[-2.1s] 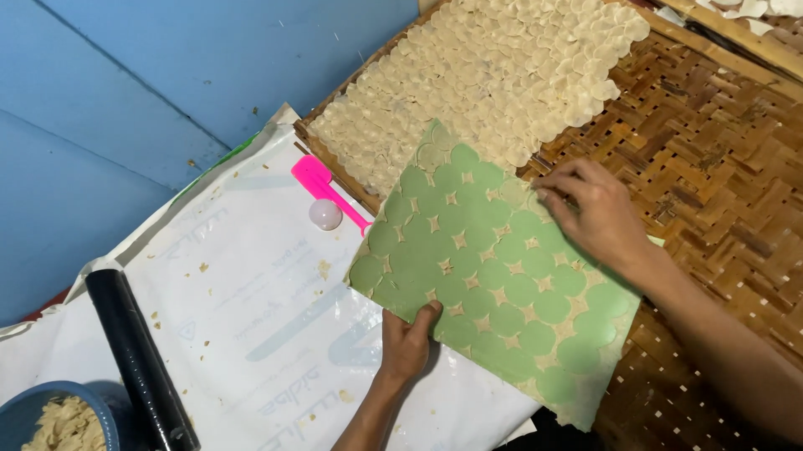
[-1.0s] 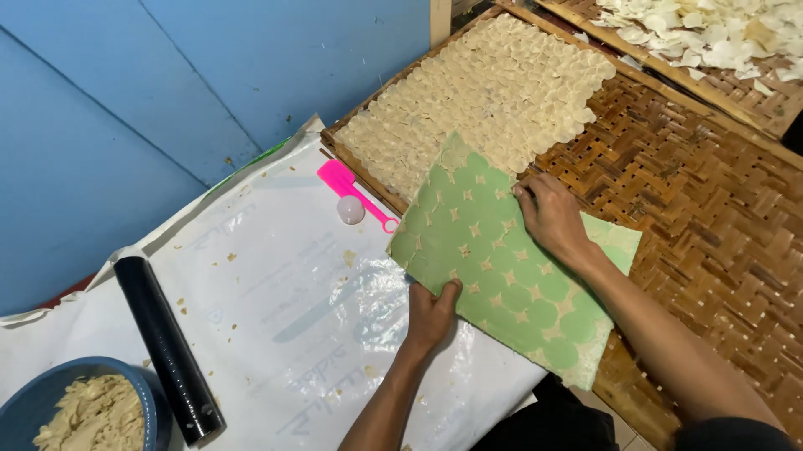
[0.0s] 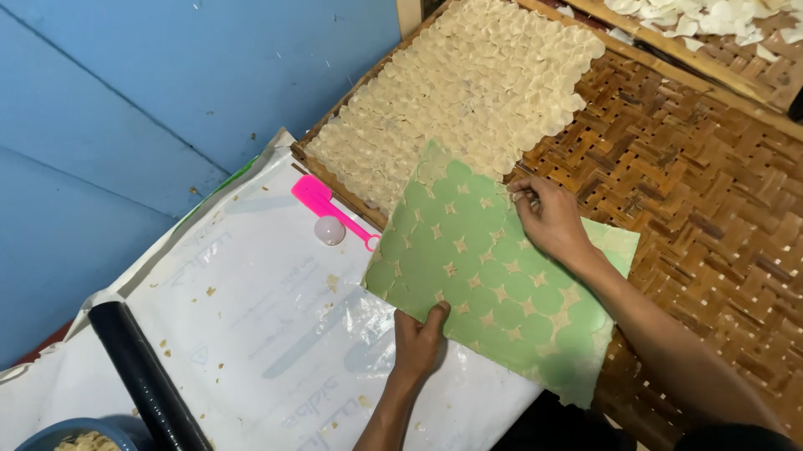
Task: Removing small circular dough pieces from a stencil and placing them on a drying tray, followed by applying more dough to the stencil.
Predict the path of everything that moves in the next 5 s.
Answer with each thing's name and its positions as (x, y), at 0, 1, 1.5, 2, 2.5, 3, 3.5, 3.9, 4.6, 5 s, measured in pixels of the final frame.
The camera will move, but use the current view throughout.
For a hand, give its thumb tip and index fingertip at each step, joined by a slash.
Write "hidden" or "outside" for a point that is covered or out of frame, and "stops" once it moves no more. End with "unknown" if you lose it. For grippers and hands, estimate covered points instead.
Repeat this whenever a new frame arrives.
small round dough piece: hidden (505, 194) (504, 197) (503, 195) (508, 188) (564, 135) (580, 92) (578, 89) (578, 94) hidden
left hand: (444, 307)/(447, 302) (440, 312)/(438, 297) (440, 312)/(438, 298) (440, 312)/(439, 300) (440, 313)/(440, 303) (438, 315)/(432, 295) stops
right hand: (519, 199)/(515, 190) (505, 204)/(510, 193) (505, 205)/(510, 194) (506, 200)/(507, 197) (515, 192)/(514, 185) (569, 130)/(568, 127) (581, 88)/(583, 86) (580, 91)/(584, 83) (589, 92)/(588, 83) (523, 223)/(532, 214)

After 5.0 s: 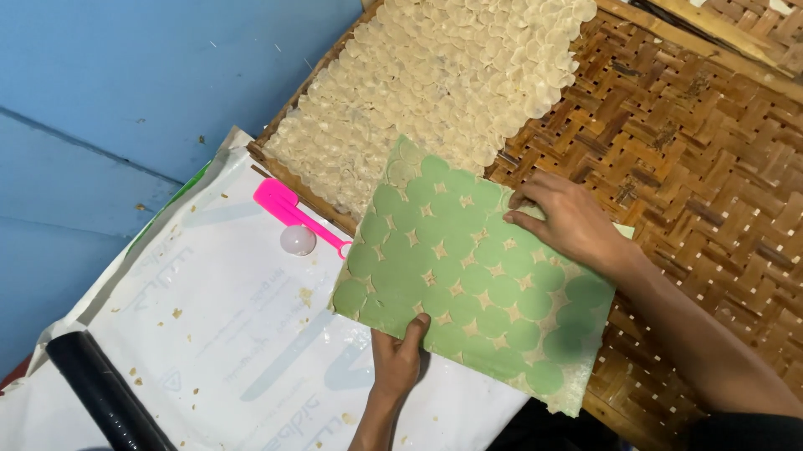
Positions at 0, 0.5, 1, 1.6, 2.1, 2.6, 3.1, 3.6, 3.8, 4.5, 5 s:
small round dough piece: (511, 200) (510, 201) (509, 198) (523, 185) (564, 86) (570, 42) (570, 44) (567, 45) (563, 52) hidden hidden
right hand: (509, 216)/(519, 205) (518, 208)/(521, 200) (511, 203)/(517, 196) (535, 181)/(533, 176) (570, 81)/(572, 77) (574, 37)/(575, 37) (580, 41)/(573, 33) (578, 49)/(568, 44) (575, 53)/(571, 46) (544, 216)/(551, 205) (542, 212)/(548, 205)

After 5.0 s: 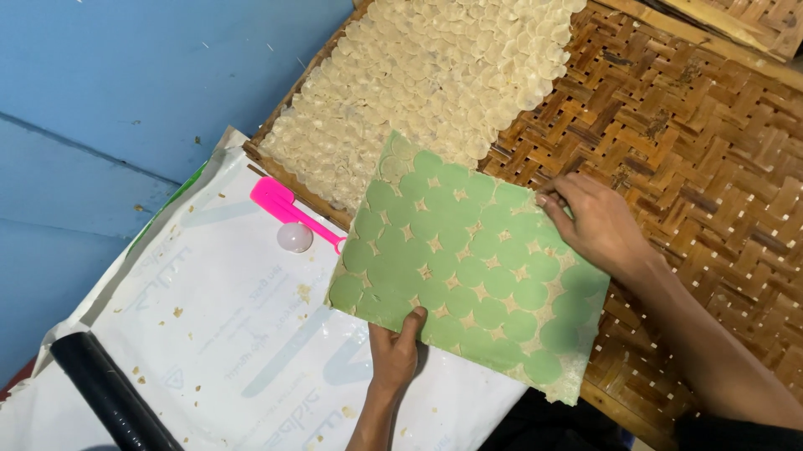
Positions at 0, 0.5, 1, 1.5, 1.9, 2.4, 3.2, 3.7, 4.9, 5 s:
green stencil sheet: (468, 262) (468, 262) (467, 264) (467, 264) (470, 267) (469, 265) (466, 267) (465, 264) (446, 253) (446, 252)
small round dough piece: (540, 200) (535, 203) (536, 200) (564, 111) (563, 46) (562, 41) (566, 34) (560, 40) hidden hidden
left hand: (418, 315)/(407, 294) (417, 315)/(408, 294) (417, 316)/(412, 297) (415, 316)/(409, 298) (415, 316)/(408, 295) (414, 316)/(405, 293) (413, 316)/(407, 296) (411, 315)/(404, 291) (396, 314)/(399, 299) (397, 313)/(398, 298)
right hand: (539, 205)/(545, 198) (537, 213)/(544, 199) (535, 210)/(543, 200) (573, 101)/(573, 102) (566, 46)/(569, 44) (568, 45)/(571, 34) (575, 27)/(574, 52) (576, 49)/(578, 43) (567, 205)/(572, 195) (568, 206)/(571, 197)

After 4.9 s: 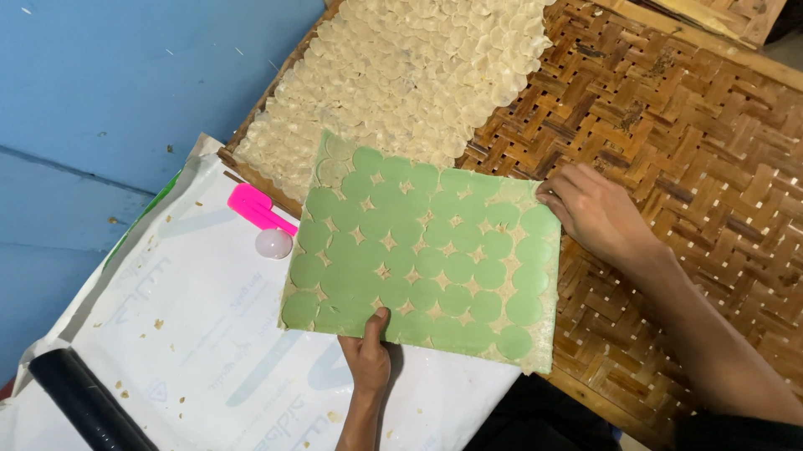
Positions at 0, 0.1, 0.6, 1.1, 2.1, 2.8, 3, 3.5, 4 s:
green stencil sheet: (427, 253) (426, 252) (424, 252) (424, 256) (428, 258) (390, 246) (359, 240) (366, 238) (368, 238)
small round dough piece: (542, 192) (543, 191) (550, 176) (536, 53) (549, 7) hidden hidden hidden hidden
left hand: (380, 315)/(381, 300) (380, 315)/(381, 300) (378, 316)/(378, 298) (376, 318)/(370, 295) (378, 317)/(373, 295) (361, 318)/(353, 295) (351, 316)/(350, 303) (356, 315)/(352, 296) (356, 314)/(352, 296)
right hand: (544, 200)/(548, 190) (545, 201)/(548, 192) (555, 179)/(553, 169) (543, 53)/(547, 49) (560, 9)/(549, 10) (510, 132)/(503, 119) (495, 213)/(484, 201) (429, 162)/(428, 149) (426, 154)/(428, 143)

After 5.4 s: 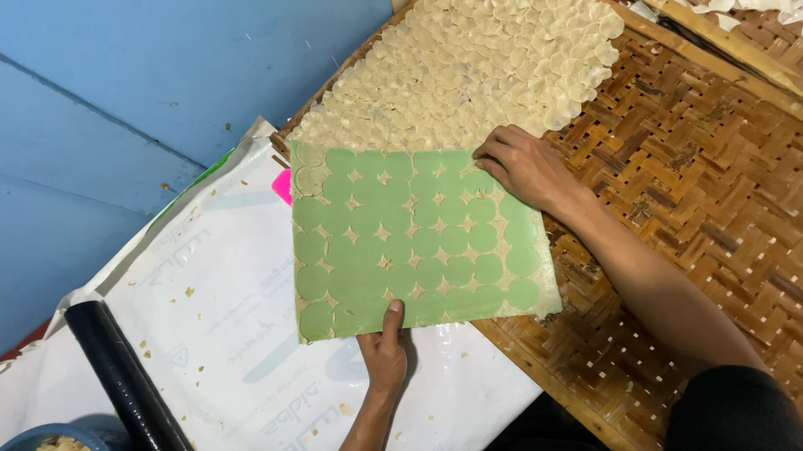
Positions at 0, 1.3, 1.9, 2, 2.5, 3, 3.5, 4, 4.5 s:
green stencil sheet: (420, 238) (424, 244) (422, 245) (422, 243) (421, 245) (385, 302) outside outside outside
small round dough piece: (481, 159) (627, 41) (632, 34) (632, 34) (625, 27) hidden hidden hidden hidden
small round dough piece: hidden hidden hidden hidden hidden hidden (228, 365) (298, 389) (327, 338)
left hand: (395, 308)/(395, 293) (397, 316)/(397, 298) (396, 317)/(394, 297) (396, 316)/(395, 298) (394, 319)/(391, 298) (319, 350)/(325, 320) outside outside outside
right hand: (480, 163)/(480, 157) (631, 37)/(634, 31) (638, 28)/(642, 25) (641, 28)/(641, 27) (655, 31)/(654, 16) (522, 144)/(517, 131) (272, 378)/(251, 360) (310, 394)/(305, 388) (338, 344)/(329, 333)

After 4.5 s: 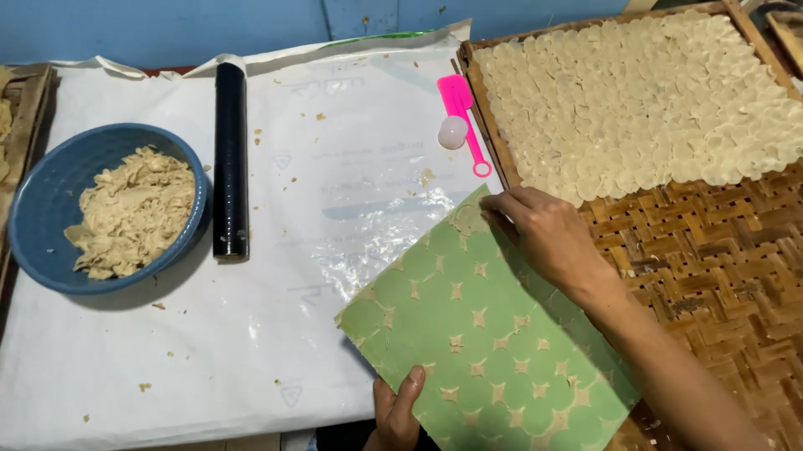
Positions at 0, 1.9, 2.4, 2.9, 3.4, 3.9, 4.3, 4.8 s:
green stencil sheet: (487, 338) (576, 328) (567, 311) (558, 293) (636, 285) (647, 300) stops
small round dough piece: (483, 204) (786, 187) outside outside outside stops
left hand: (415, 382)/(423, 345) (500, 335)/(503, 313) unknown
right hand: (491, 214)/(487, 202) (790, 184)/(790, 182) outside outside outside outside outside outside

